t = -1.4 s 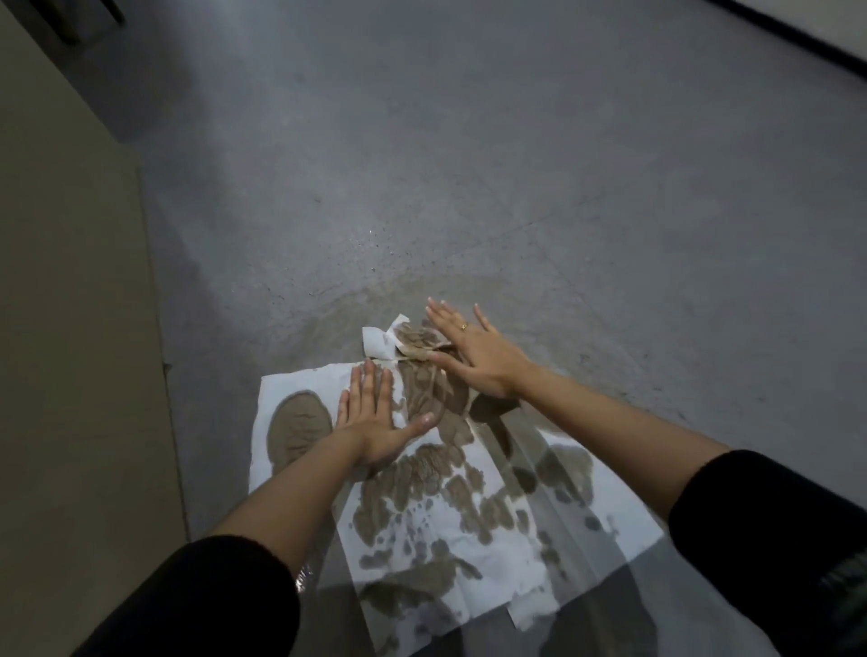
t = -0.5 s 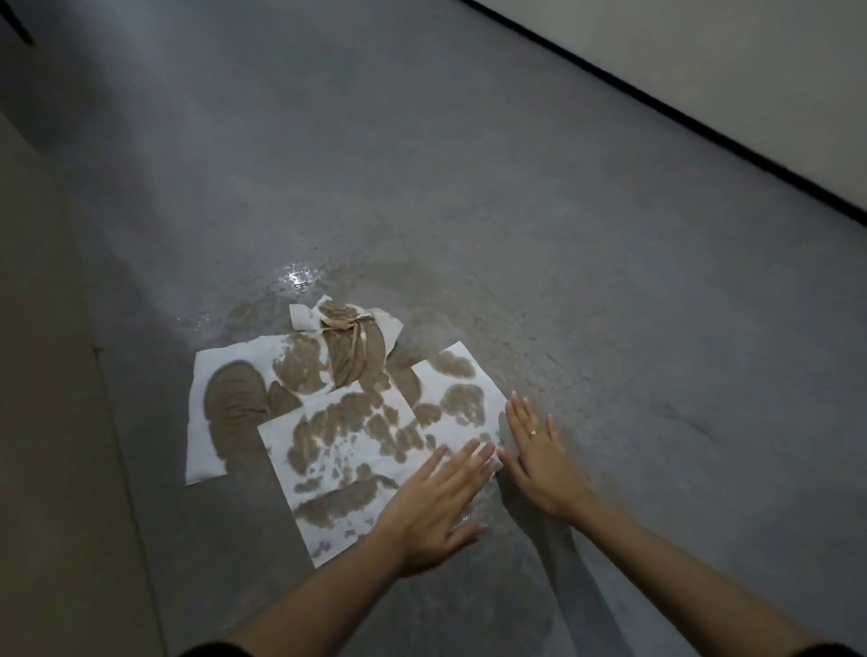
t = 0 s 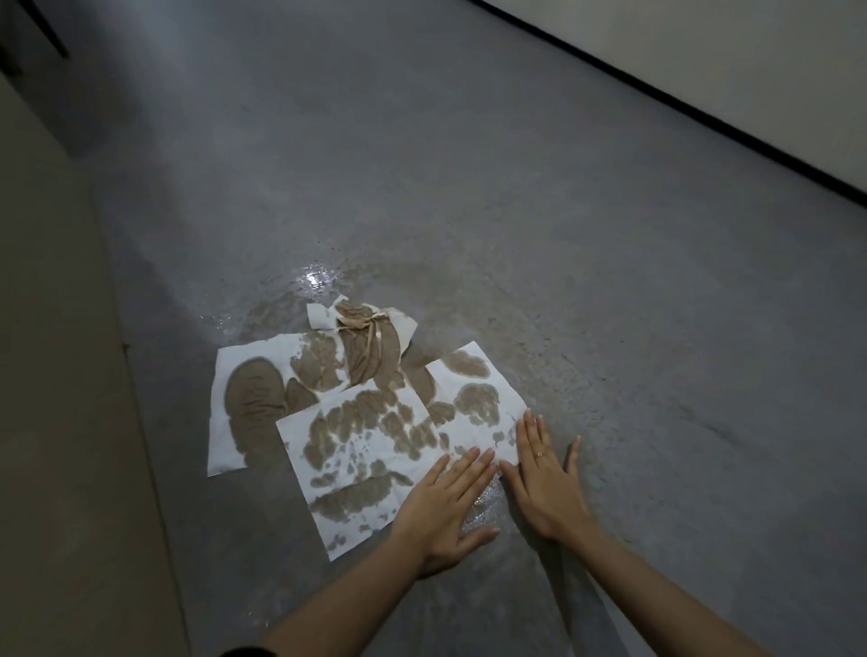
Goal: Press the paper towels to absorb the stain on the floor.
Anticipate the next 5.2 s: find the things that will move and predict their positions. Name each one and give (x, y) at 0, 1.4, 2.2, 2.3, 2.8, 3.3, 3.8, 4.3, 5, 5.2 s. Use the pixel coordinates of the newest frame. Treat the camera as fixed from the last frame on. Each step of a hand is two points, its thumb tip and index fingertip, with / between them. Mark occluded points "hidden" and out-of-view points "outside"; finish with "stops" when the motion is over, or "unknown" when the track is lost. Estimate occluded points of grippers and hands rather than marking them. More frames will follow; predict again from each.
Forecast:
stained paper towels: (368, 423) (367, 430) (367, 425) (366, 426) (366, 426) (364, 421) (359, 419) (346, 418) (327, 423) (325, 422)
left hand: (499, 522)/(491, 460) (464, 530)/(444, 470) (421, 536)/(421, 505) (433, 538)/(431, 496) (413, 527)/(405, 482) (391, 515)/(392, 470) (323, 503)/(336, 471) (317, 497)/(337, 471) (291, 497)/(314, 470) (301, 486)/(288, 445)
right hand: (502, 460)/(523, 416) (492, 473)/(501, 426) (478, 509)/(494, 472) (471, 499)/(478, 462) (449, 506)/(490, 456) (438, 445)/(492, 415) (426, 408)/(481, 382) (389, 380)/(424, 340) (331, 420)/(351, 366) (324, 471)/(325, 415)

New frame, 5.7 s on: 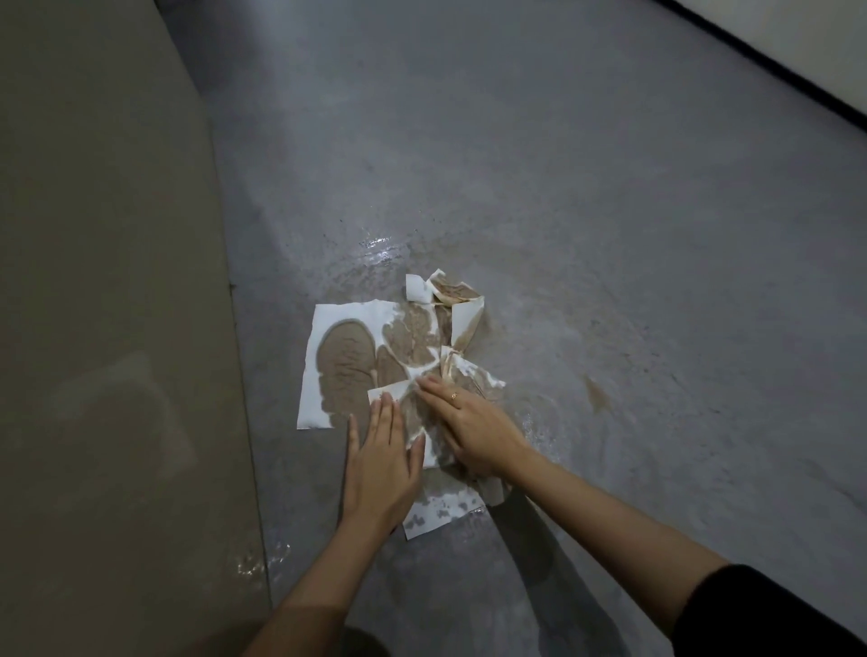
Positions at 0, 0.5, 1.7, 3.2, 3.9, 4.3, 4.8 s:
stained paper towels: (417, 400) (417, 395) (411, 393) (409, 388) (423, 391) (433, 398) (456, 411)
left hand: (420, 432)/(397, 394) (393, 416)/(389, 395) (300, 469)/(301, 444) (306, 474)/(317, 449) (310, 467)/(334, 449) (325, 472)/(350, 454) (347, 484)/(370, 464)
right hand: (436, 415)/(416, 380) (421, 410)/(395, 382) (320, 453)/(299, 414) (304, 347)/(318, 303) (330, 424)/(312, 381) (376, 467)/(352, 419) (454, 507)/(424, 453)

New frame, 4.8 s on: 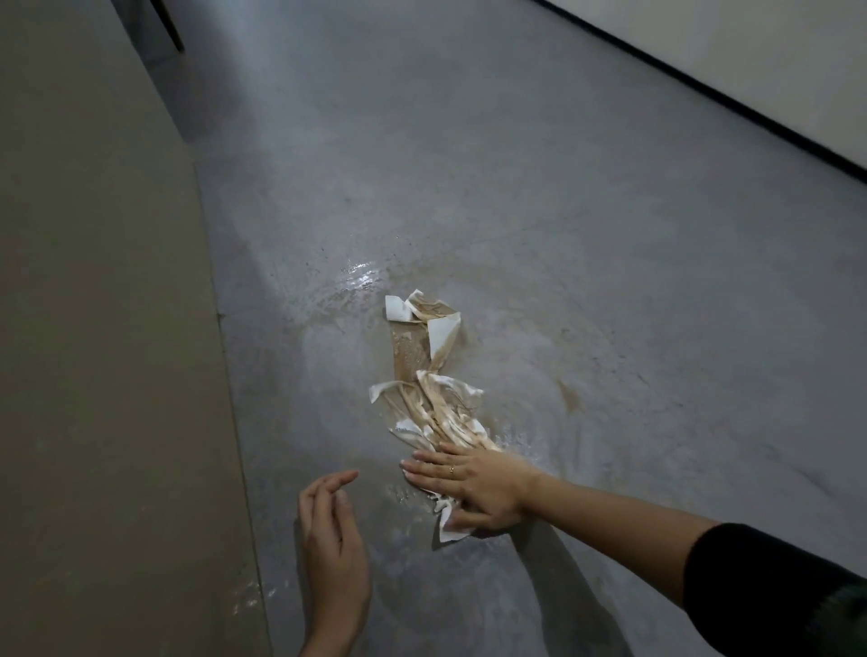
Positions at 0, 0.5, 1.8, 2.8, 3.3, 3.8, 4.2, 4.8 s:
stained paper towels: (438, 420) (487, 426) (500, 400) (429, 429) (411, 457) (399, 485) (464, 492) (392, 481)
left hand: (334, 492)/(356, 472) (353, 491)/(374, 471) (353, 489)/(377, 474) (344, 495)/(369, 485) (337, 498)/(363, 487) (337, 493)/(362, 484) (334, 489)/(362, 481) (331, 496)/(356, 485)
right hand: (441, 512)/(409, 463) (508, 500)/(487, 440) (506, 376)/(574, 381) (417, 418)/(457, 372) (416, 425)/(441, 375) (384, 503)/(394, 435) (463, 499)/(452, 445) (362, 531)/(375, 451)

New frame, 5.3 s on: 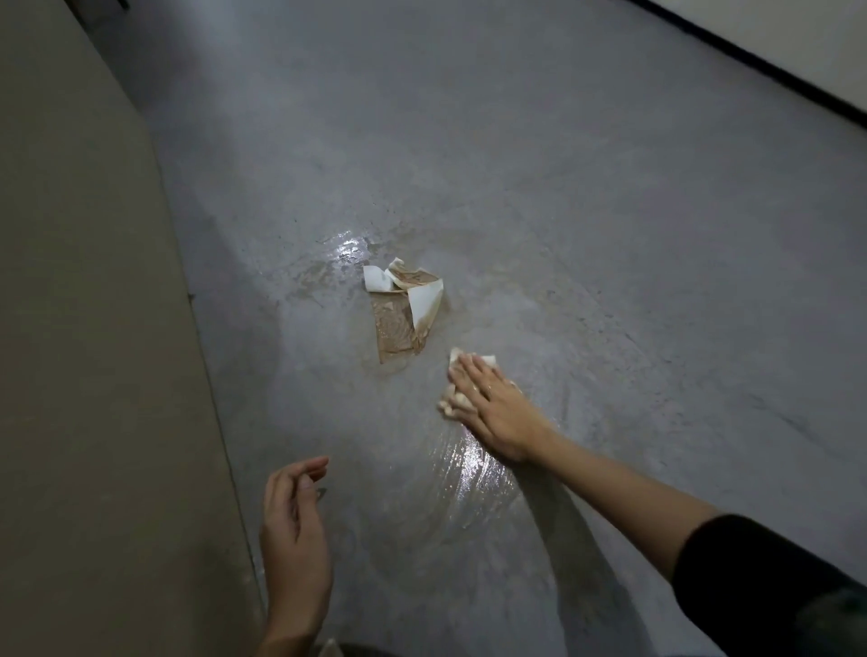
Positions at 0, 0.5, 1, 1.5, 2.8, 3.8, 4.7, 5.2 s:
stained paper towels: (467, 387) (435, 460) (515, 408) (389, 271) (514, 396) (546, 404) (547, 400) (541, 379)
left hand: (304, 477)/(329, 462) (320, 463)/(343, 453) (301, 464)/(322, 450) (297, 465)/(318, 447) (343, 465)/(370, 455) (356, 470)/(385, 460) (360, 475)/(387, 466) (356, 478)/(382, 466)
right hand: (456, 405)/(454, 364) (435, 486)/(421, 440) (415, 320)/(422, 274) (358, 304)/(372, 264) (519, 385)/(513, 352) (558, 393)/(546, 373) (557, 436)/(539, 388) (558, 380)/(556, 369)

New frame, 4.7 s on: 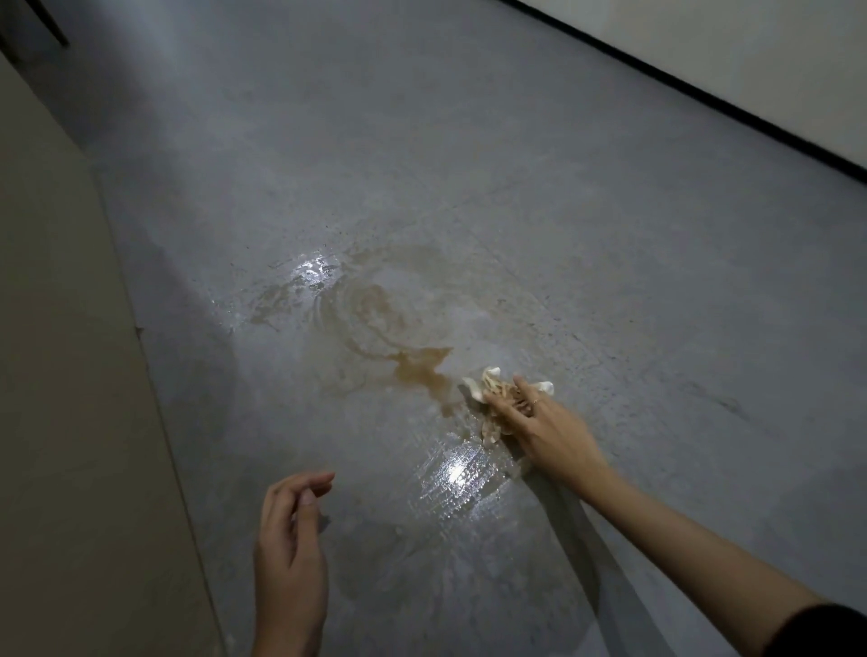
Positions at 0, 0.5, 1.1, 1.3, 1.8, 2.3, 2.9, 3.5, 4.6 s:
stained paper towels: (504, 404) (494, 384) (507, 401) (503, 390) (508, 377) (430, 364) (342, 285) (361, 365) (385, 389)
left hand: (311, 492)/(337, 480) (306, 495)/(333, 480) (315, 496)/(343, 483) (319, 496)/(346, 482) (312, 500)/(339, 485) (304, 495)/(327, 480) (263, 499)/(288, 478) (267, 480)/(288, 461) (287, 457)/(303, 446)
right hand: (514, 438)/(492, 392) (507, 383)/(504, 372) (494, 438)/(522, 375) (487, 421)/(507, 385) (500, 403)/(498, 378) (396, 393)/(431, 355) (324, 313)/(337, 282) (370, 394)/(358, 367) (390, 426)/(383, 393)

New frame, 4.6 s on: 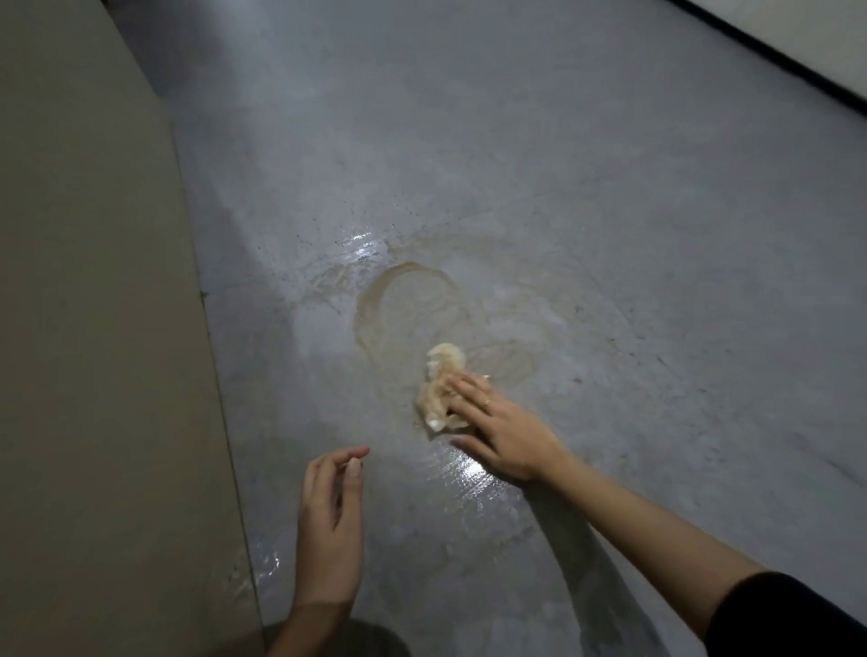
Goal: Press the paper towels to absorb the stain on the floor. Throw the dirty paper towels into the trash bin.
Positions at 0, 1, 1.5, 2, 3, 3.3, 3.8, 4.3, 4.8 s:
stained paper towels: (446, 389) (359, 314) (469, 374) (401, 265) (511, 427) (623, 448) outside hidden hidden
left hand: (353, 463)/(368, 450) (385, 490)/(340, 466) (380, 471)/(337, 457) (384, 469)/(341, 452) (419, 487)/(398, 446) (492, 470)/(477, 437) (772, 483)/(794, 470) outside unknown
right hand: (452, 433)/(445, 395) (360, 348)/(355, 324) (467, 418)/(462, 379) (380, 291)/(394, 256) (520, 457)/(514, 454) (656, 450)/(669, 448) outside unknown

